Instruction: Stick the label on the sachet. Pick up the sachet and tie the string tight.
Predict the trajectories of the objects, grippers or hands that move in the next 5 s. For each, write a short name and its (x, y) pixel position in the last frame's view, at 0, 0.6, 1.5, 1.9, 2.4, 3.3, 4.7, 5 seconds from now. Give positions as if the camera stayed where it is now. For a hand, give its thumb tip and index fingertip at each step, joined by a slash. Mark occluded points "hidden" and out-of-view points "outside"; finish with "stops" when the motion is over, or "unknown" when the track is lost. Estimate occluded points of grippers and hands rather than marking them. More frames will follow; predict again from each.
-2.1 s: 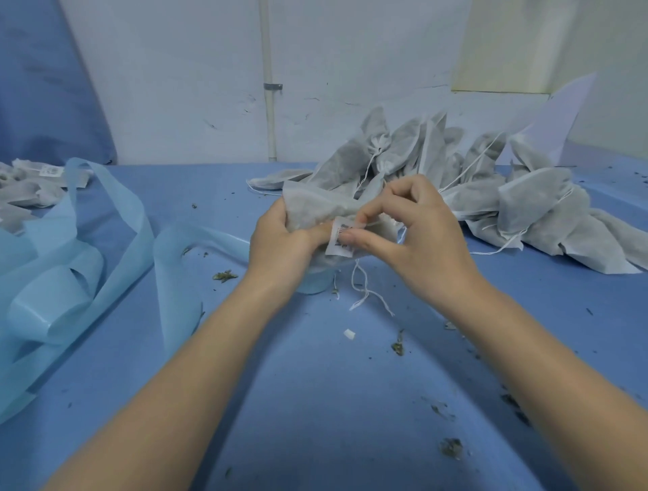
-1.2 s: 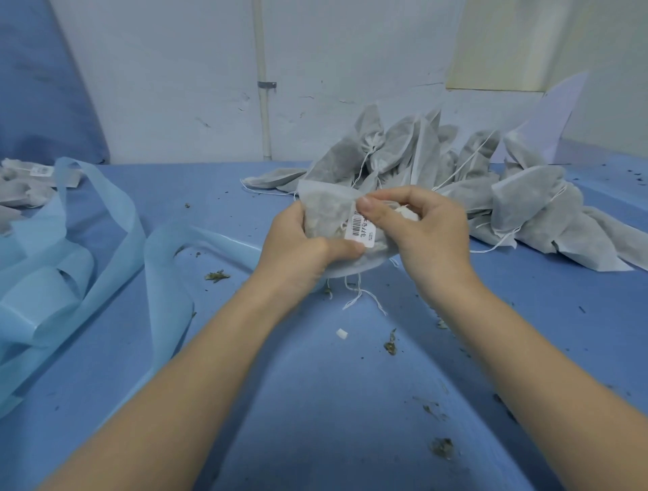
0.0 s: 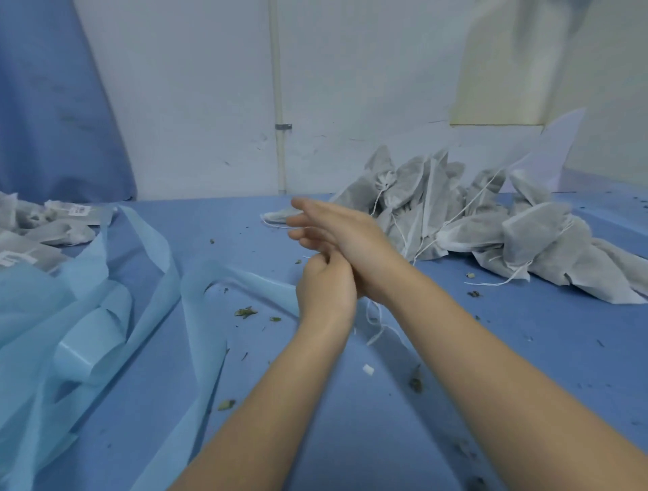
white drawstring sachet: hidden (404, 236) (442, 278) (446, 280) (328, 325) (294, 333) (379, 350) (380, 349)
left hand: (339, 249)/(355, 261) (401, 293)/(413, 286) (436, 295)/(442, 244) (449, 293)/(427, 268) (430, 319)/(414, 271) (444, 305)/(403, 276) (399, 285)/(399, 287) (401, 282)/(406, 295)
right hand: (300, 203)/(287, 207) (393, 254)/(402, 276) (465, 268)/(461, 277) (461, 248)/(440, 269) (403, 298)/(414, 320) (410, 296)/(402, 292) (423, 297)/(392, 257) (416, 307)/(375, 270)

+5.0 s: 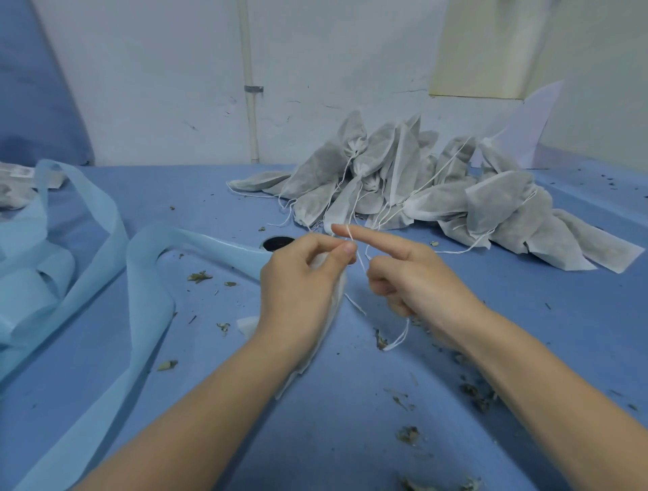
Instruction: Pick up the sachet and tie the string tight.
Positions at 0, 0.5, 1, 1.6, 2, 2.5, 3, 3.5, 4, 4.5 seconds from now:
white drawstring sachet: (329, 309) (325, 328) (254, 326) (255, 329) (253, 331) (246, 327) (253, 322) (253, 322) (380, 360) (382, 311)
left hand: (353, 241)/(357, 254) (335, 241)/(349, 254) (360, 254)/(378, 273) (341, 241)/(348, 256) (345, 249)/(352, 239) (343, 238)/(346, 247) (347, 223)/(356, 236) (354, 223)/(353, 231) (331, 210)/(349, 225) (391, 241)/(395, 275)
right hand: (369, 267)/(327, 229) (360, 260)/(370, 249) (360, 259)/(368, 270) (354, 257)/(357, 261) (362, 250)/(358, 255) (356, 249)/(355, 257) (361, 244)/(349, 249) (362, 232)/(349, 238) (357, 232)/(355, 237) (414, 207)/(431, 232)

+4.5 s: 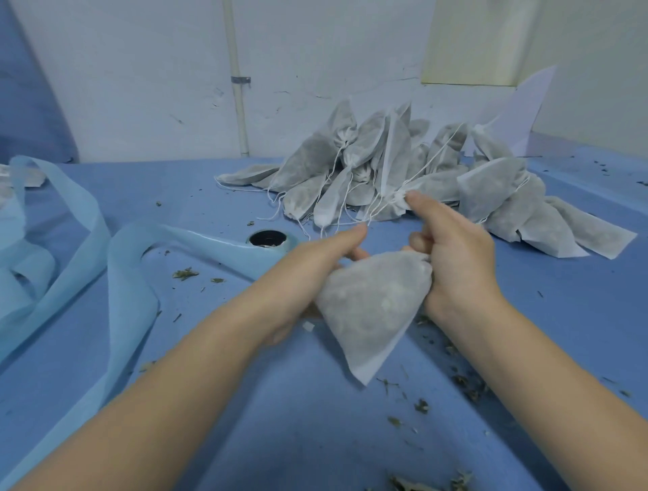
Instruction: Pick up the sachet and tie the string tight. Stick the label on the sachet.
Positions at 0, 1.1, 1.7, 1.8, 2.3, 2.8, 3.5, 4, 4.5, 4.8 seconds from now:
white drawstring sachet: (371, 304) (322, 246) (242, 203) (242, 204) (247, 214) (246, 214) (253, 215) (255, 217) (255, 216) (245, 205)
white barcode label: hidden hidden hidden hidden hidden (276, 260) (276, 263) (276, 261) (270, 278) (265, 253)
left hand: (378, 231)/(382, 267) (324, 232)/(323, 235) (233, 193)/(229, 196) (233, 192)/(224, 198) (232, 203)/(216, 215) (232, 201)/(221, 204) (237, 202)/(223, 206) (237, 201)/(224, 210) (238, 202)/(224, 209) (232, 191)/(216, 193)
right hand: (401, 196)/(418, 221) (353, 217)/(347, 210) (257, 269)/(265, 240) (251, 269)/(266, 235) (244, 271)/(263, 242) (261, 271)/(277, 234) (275, 265)/(280, 250) (274, 257)/(287, 261) (252, 289)/(266, 283) (259, 269)/(276, 253)

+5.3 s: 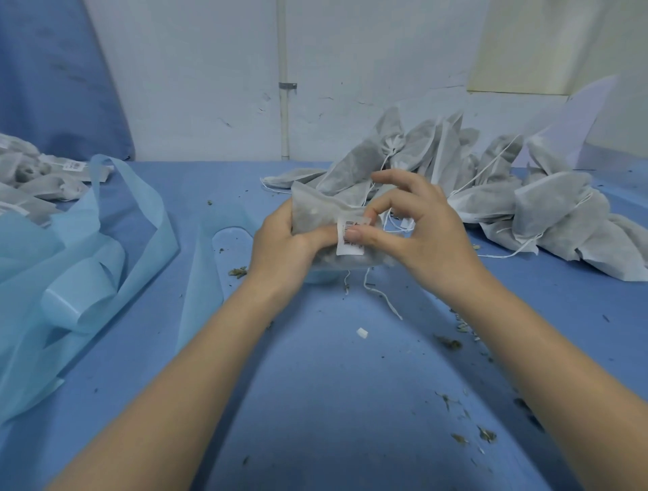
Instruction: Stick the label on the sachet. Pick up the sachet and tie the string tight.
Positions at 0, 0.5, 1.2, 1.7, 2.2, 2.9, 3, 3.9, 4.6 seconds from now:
white drawstring sachet: (329, 221) (339, 225) (324, 226) (179, 65) hidden hidden hidden hidden hidden
white drawstring sachet: hidden hidden hidden hidden hidden (383, 213) (389, 214) (296, 294) (293, 298)
white barcode label: (350, 236) (361, 230) (332, 219) (187, 65) hidden hidden hidden hidden hidden
left hand: (351, 229)/(341, 210) (368, 256)/(348, 214) (319, 193)/(317, 201) (284, 180)/(294, 214) (308, 224)/(320, 227) (304, 222)/(314, 222) (308, 223)/(319, 221) (394, 256)/(393, 234) (386, 246)/(393, 255)
right hand: (342, 235)/(360, 227) (358, 207)/(364, 201) (343, 218)/(371, 194) (259, 117)/(264, 118) (327, 187)/(317, 195) (376, 218)/(379, 208) (391, 219)/(396, 204) (390, 262)/(383, 252) (409, 236)/(416, 267)

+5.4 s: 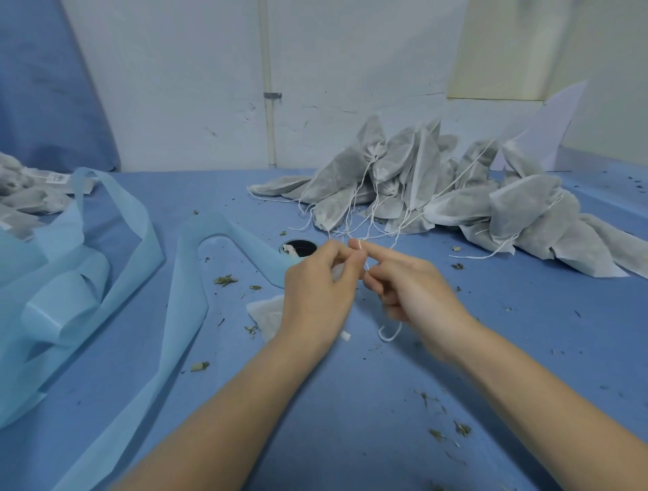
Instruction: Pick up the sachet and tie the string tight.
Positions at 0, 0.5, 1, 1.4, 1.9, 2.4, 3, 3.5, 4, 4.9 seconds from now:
white drawstring sachet: (270, 316) (268, 321) (264, 322) (270, 320) (269, 322) (269, 322) (268, 326) (354, 311) (366, 349) (371, 289)
left hand: (362, 247)/(362, 267) (348, 256)/(354, 265) (346, 253)/(362, 261) (365, 263)/(368, 272) (360, 257)/(360, 267) (360, 258)/(360, 250) (357, 262)/(355, 264) (375, 241)/(377, 256) (338, 222)/(345, 228) (349, 243)/(370, 269)
right hand: (373, 275)/(341, 245) (363, 265)/(350, 260) (360, 268)/(353, 275) (372, 266)/(380, 275) (371, 267)/(364, 272) (370, 267)/(363, 270) (367, 258)/(368, 271) (368, 245)/(366, 256) (361, 239)/(359, 245) (380, 249)/(380, 252)

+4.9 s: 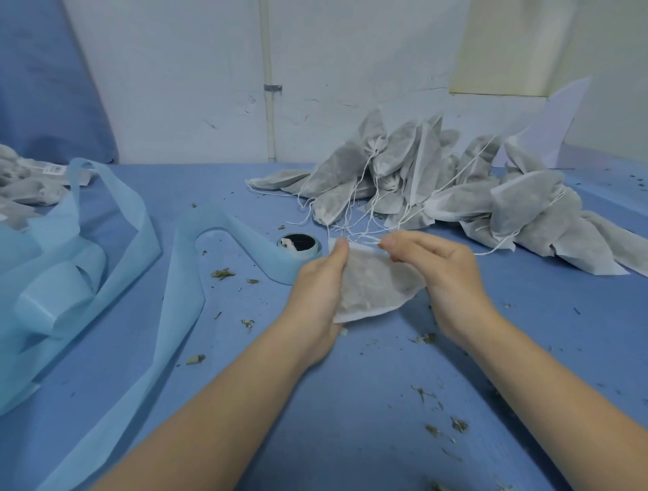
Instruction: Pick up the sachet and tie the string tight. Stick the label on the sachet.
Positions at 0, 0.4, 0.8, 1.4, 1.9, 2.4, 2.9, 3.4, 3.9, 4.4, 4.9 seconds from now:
white drawstring sachet: (370, 283) (356, 275) (288, 227) (283, 228) (282, 232) (282, 234) (280, 228) (313, 234) (331, 247) (339, 246) (326, 253)
white barcode label: hidden hidden hidden hidden hidden hidden (304, 268) (320, 233) (335, 233) (346, 235) (322, 236)
label roll with blue backing strip: (299, 252) (299, 252) (299, 252) (290, 257) (290, 269) (294, 270) (290, 270) hidden hidden hidden hidden
left hand: (347, 237)/(369, 263) (351, 250)/(357, 254) (257, 213)/(261, 224) (248, 209)/(248, 223) (245, 214)/(245, 233) (244, 215)/(245, 234) (248, 207)/(247, 233) (307, 214)/(301, 223) (331, 216)/(326, 228) (354, 254)/(342, 227) (310, 206)/(312, 227)
right hand: (379, 243)/(378, 246) (363, 253)/(359, 248) (315, 270)/(324, 235) (274, 270)/(284, 246) (300, 270)/(306, 256) (303, 266)/(312, 270) (295, 285)/(312, 268) (315, 238)/(330, 232) (326, 232)/(341, 222) (337, 209)/(348, 201) (312, 233)/(329, 192)

